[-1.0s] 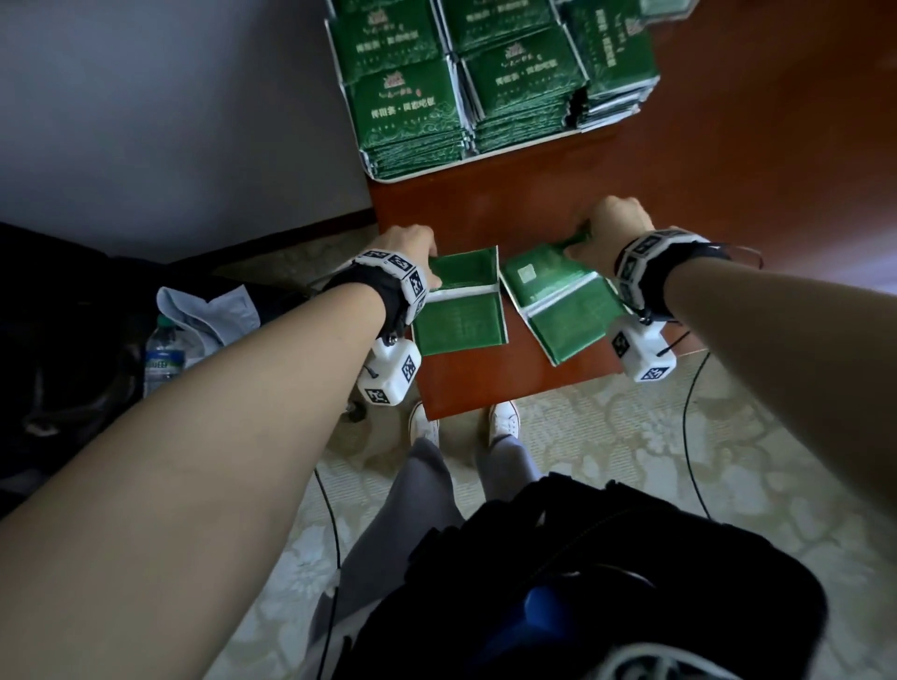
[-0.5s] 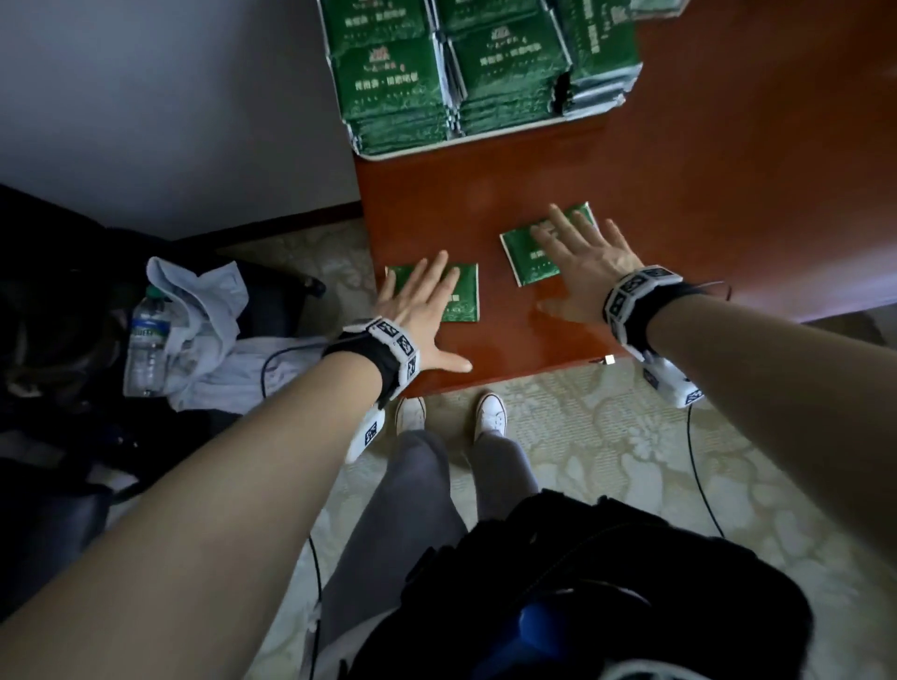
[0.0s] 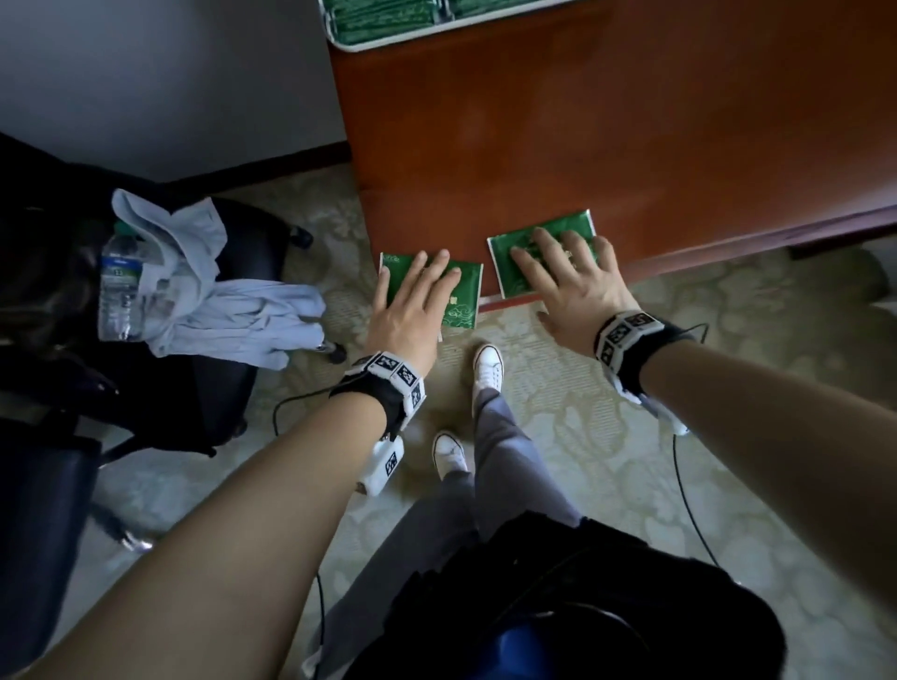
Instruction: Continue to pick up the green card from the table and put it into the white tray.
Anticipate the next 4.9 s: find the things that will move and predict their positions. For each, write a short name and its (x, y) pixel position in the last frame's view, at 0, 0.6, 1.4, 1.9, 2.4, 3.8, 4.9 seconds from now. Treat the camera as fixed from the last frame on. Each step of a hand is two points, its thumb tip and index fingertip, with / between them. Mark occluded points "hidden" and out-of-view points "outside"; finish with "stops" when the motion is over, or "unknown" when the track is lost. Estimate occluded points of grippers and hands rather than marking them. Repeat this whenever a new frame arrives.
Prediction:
green card: (432, 290) (465, 92) outside outside outside outside outside
green card: (541, 254) (642, 93) outside outside outside outside outside
left hand: (425, 329)/(453, 272) (455, 107)/(432, 64) outside outside outside outside outside
right hand: (548, 320)/(528, 253) (713, 112)/(689, 69) outside outside outside outside outside

